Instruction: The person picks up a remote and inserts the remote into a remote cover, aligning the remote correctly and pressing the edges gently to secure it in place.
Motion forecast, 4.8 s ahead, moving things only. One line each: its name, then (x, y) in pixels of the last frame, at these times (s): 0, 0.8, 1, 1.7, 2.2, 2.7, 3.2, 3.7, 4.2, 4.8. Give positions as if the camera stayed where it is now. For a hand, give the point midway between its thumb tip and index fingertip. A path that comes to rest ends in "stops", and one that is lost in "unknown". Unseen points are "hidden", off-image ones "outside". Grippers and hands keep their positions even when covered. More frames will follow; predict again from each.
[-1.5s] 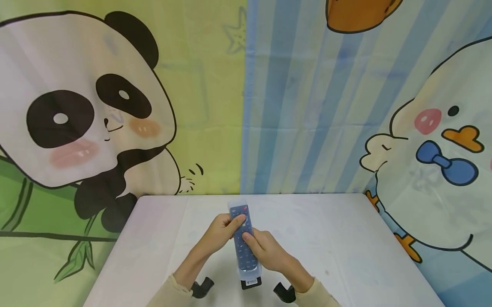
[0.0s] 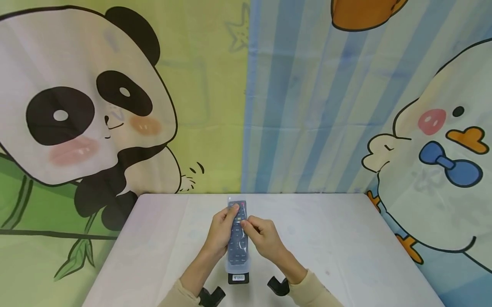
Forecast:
black remote in a translucent cover: (238, 240) (233, 235) (234, 235) (245, 229) (250, 217) (231, 194) (247, 216) (246, 228) (247, 230) (244, 234)
left hand: (238, 211) (236, 206) (237, 205) (245, 202) (252, 232) (235, 209) (249, 230) (247, 241) (247, 245) (245, 247)
right hand: (245, 231) (242, 229) (243, 231) (245, 221) (253, 211) (245, 228) (249, 209) (252, 223) (246, 219) (251, 226)

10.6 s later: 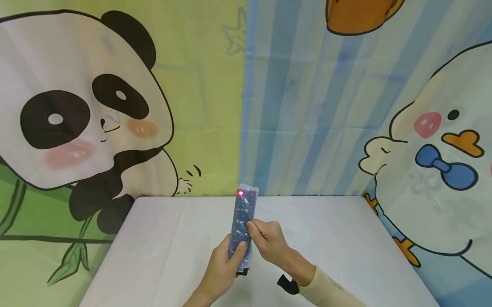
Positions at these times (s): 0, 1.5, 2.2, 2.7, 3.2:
black remote in a translucent cover: (243, 229) (249, 240) (250, 249) (250, 241) (266, 255)
left hand: (245, 244) (237, 240) (241, 236) (239, 230) (252, 256)
right hand: (251, 234) (246, 231) (246, 238) (245, 228) (274, 208)

